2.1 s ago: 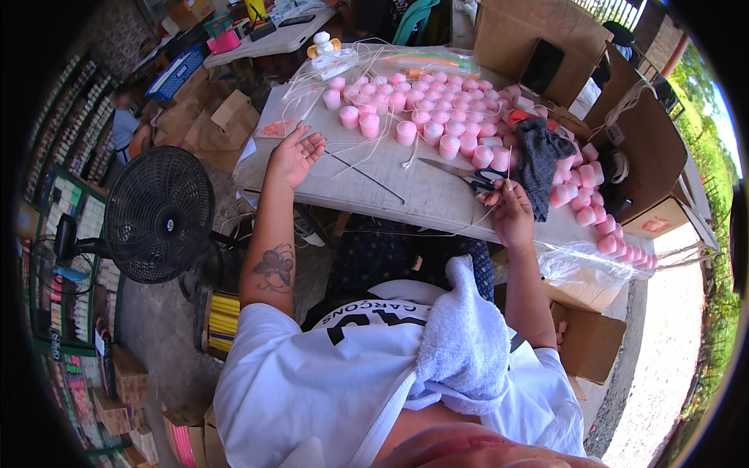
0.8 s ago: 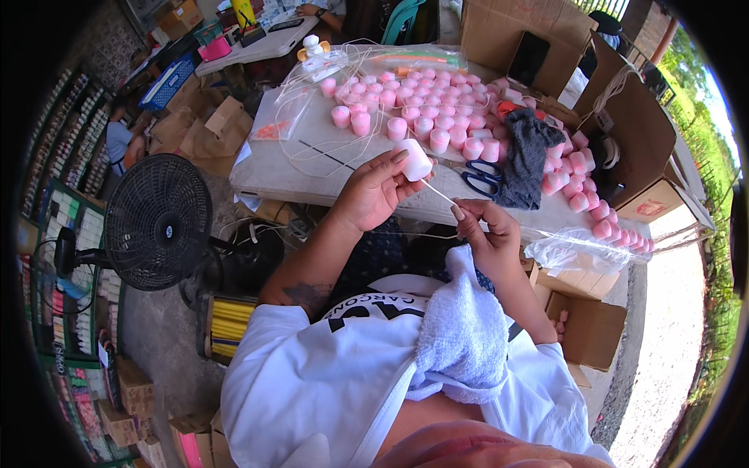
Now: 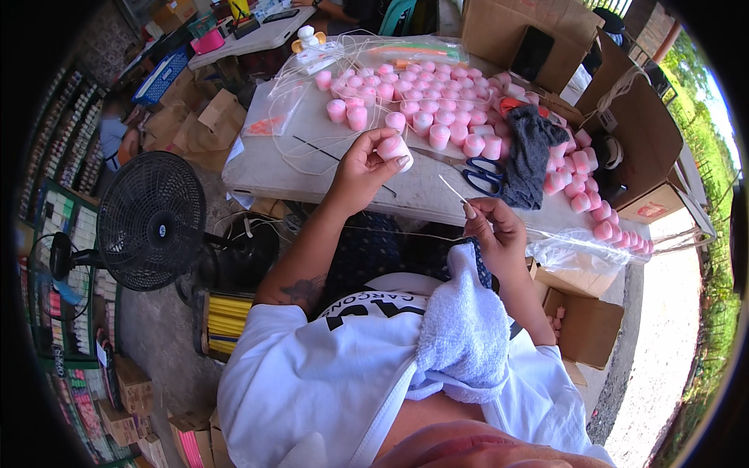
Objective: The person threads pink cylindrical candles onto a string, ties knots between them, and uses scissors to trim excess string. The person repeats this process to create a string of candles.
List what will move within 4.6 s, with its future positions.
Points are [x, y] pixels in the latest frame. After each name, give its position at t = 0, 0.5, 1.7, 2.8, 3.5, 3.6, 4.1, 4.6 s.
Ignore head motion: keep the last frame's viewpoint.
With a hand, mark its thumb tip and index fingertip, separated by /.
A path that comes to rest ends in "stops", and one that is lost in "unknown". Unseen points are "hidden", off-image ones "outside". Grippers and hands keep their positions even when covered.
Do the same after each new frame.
long white string: [427, 235] [504, 208] [461, 204] [452, 250] [445, 229] [451, 234] [447, 244] [446, 238]
left hand: [397, 160]/[393, 135] [424, 175]/[410, 135] [298, 148]/[300, 138] [416, 226]/[434, 202] [428, 217]/[430, 208] [426, 212]/[431, 205] [422, 198]/[426, 182] [436, 191]/[444, 184]
right hand: [468, 212]/[466, 207] [546, 193]/[541, 192] [643, 269]/[640, 269] [519, 231]/[524, 204] [445, 223]/[439, 220] [445, 218]/[440, 217] [442, 203]/[435, 197] [454, 190]/[453, 182]

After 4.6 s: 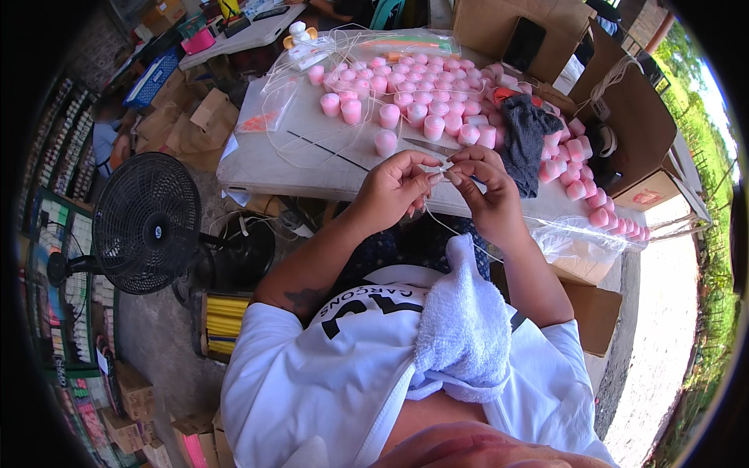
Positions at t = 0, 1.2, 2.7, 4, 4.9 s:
long white string: [445, 227] [429, 225] [440, 219] [436, 220] [449, 216]
left hand: [433, 181]/[441, 173] [416, 172]/[423, 172] [427, 167]/[418, 175] [426, 178]/[415, 185] [329, 206]/[334, 221]
right hand: [452, 178]/[450, 171] [429, 190]/[428, 182] [440, 184]/[440, 174] [443, 195]/[443, 192] [589, 222]/[582, 210]

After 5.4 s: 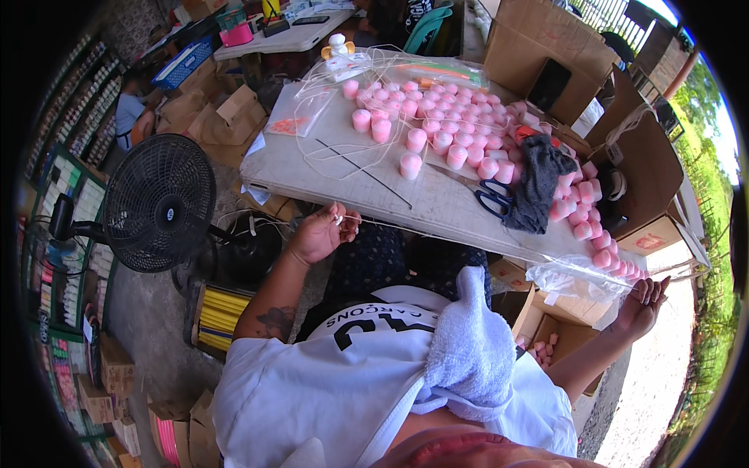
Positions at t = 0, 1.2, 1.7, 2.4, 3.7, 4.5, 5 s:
pink candle: [380, 130] [378, 121] [432, 167] [436, 172] [467, 202] [502, 244] [441, 207]
long white string: [480, 242] [463, 259] [490, 270] [455, 197] [436, 186] [344, 265] [379, 267]
left hand: [332, 205]/[338, 217] [385, 130]/[374, 110] [405, 152]/[427, 151] [408, 161]/[429, 159] [449, 198]/[457, 186] [204, 274]/[207, 278] [441, 231]/[446, 176]
right hand: [665, 295]/[666, 275] [543, 243]/[543, 235] [470, 210]/[471, 202] [461, 213]/[466, 204] [454, 222]/[477, 187] [501, 257]/[506, 232] [436, 230]/[444, 194]

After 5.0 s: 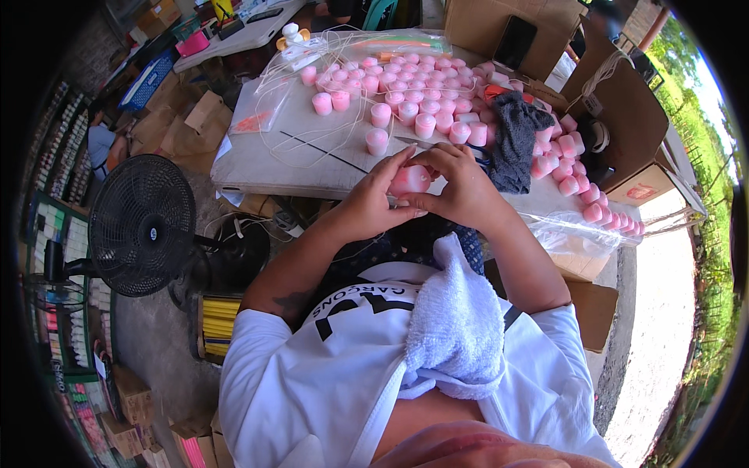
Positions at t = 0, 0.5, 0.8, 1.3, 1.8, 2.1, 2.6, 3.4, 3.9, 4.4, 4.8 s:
pink candle: [410, 180] [398, 176] [397, 175] [423, 168] [424, 172] [432, 173] [420, 168] [538, 253] [549, 185] stops
dark-handled scissors: [447, 152] [451, 160] [475, 182] [617, 180] [568, 184] [494, 162] [480, 180] [479, 166] stops
long white string: [357, 250] [365, 249] [362, 250] hidden hidden hidden hidden [423, 229] [374, 164] [451, 166] [453, 177]
left hand: [417, 204]/[413, 147] [412, 189]/[407, 160] [414, 189]/[403, 160] [433, 182]/[425, 153] [438, 189]/[426, 159] [447, 192]/[433, 158] [416, 178]/[410, 154] [320, 214]/[323, 212] [195, 171]/[197, 170] [479, 270]/[467, 259] [395, 156]/[392, 124]
right hand: [410, 204]/[413, 166] [463, 167]/[463, 159] [490, 195]/[491, 181] [572, 198]/[572, 152] [515, 185]/[530, 168] [467, 183]/[475, 162] [488, 192]/[494, 173] [533, 266]/[535, 246] [543, 189]/[556, 178] [486, 189]/[458, 197] [572, 163]/[555, 145]

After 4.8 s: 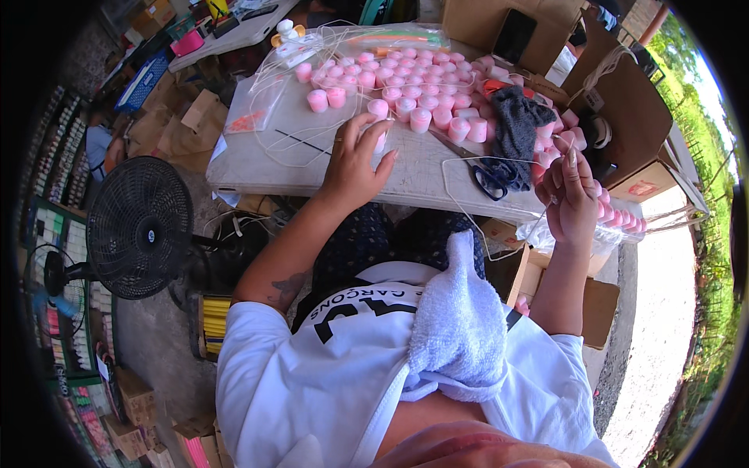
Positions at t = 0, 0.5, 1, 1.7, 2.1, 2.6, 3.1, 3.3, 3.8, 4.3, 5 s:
pale pink candle: [378, 139] [395, 143] [407, 157] [421, 168] [425, 178] [443, 161] [437, 158] stops
pink candle: [378, 109] [378, 109] [378, 109] [378, 109] [378, 109] [378, 109] [378, 109] [375, 108] [378, 124] [386, 131] [403, 144]
long white string: [451, 175] [465, 162] [455, 163] [458, 163] [452, 163] [338, 156] [452, 155] [444, 153] [408, 145] [411, 150] [419, 158]
left hand: [391, 154]/[388, 121] [370, 129]/[391, 130] [389, 146]/[404, 143] [413, 167]/[413, 147] [397, 158]/[412, 146] [141, 165]/[155, 143] [426, 143]/[429, 127] [387, 114]/[375, 92] [360, 112]/[378, 117] [372, 124]/[382, 124] [400, 141]/[401, 128]
right hand: [574, 160]/[556, 142] [451, 190]/[452, 185] [438, 194]/[441, 188] [443, 193]/[450, 181] [420, 200]/[433, 157] [449, 179]/[450, 149] [448, 184]/[433, 181] [450, 171]/[438, 169] [426, 164]/[428, 163] [420, 164]/[424, 160] [415, 169]/[424, 138]

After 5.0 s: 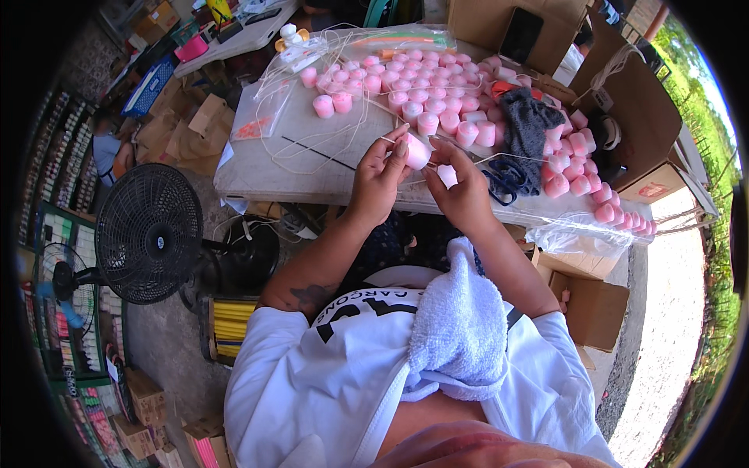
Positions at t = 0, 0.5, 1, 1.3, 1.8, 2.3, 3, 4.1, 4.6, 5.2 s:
pink candle: [412, 151] [405, 173] [420, 155] [407, 148] [416, 145] stops
pink candle: [427, 124] [427, 124] [427, 124] [427, 124] [427, 124] [429, 119] [391, 145] [391, 146] [407, 168] [403, 175]
long white string: [428, 165] [398, 134] [309, 147] [379, 195] [413, 208] [416, 215] [420, 168] [424, 168] [407, 198] [291, 172]
left hand: [409, 147]/[409, 134] [388, 142]/[400, 136] [143, 151]/[161, 127] [371, 158]/[384, 148] [416, 118]/[413, 102] [430, 130]/[421, 108] [373, 140]/[391, 133] [383, 148]/[387, 137] [392, 157]/[401, 136] [141, 184]/[151, 154]
right hand: [425, 176]/[433, 144] [396, 193]/[404, 153] [425, 164]/[423, 136] [420, 183]/[418, 141] [454, 178]/[442, 183] [455, 178]/[445, 169] [435, 175]/[437, 169] [429, 189]/[438, 174] [413, 195]/[433, 157] [410, 190]/[413, 159]

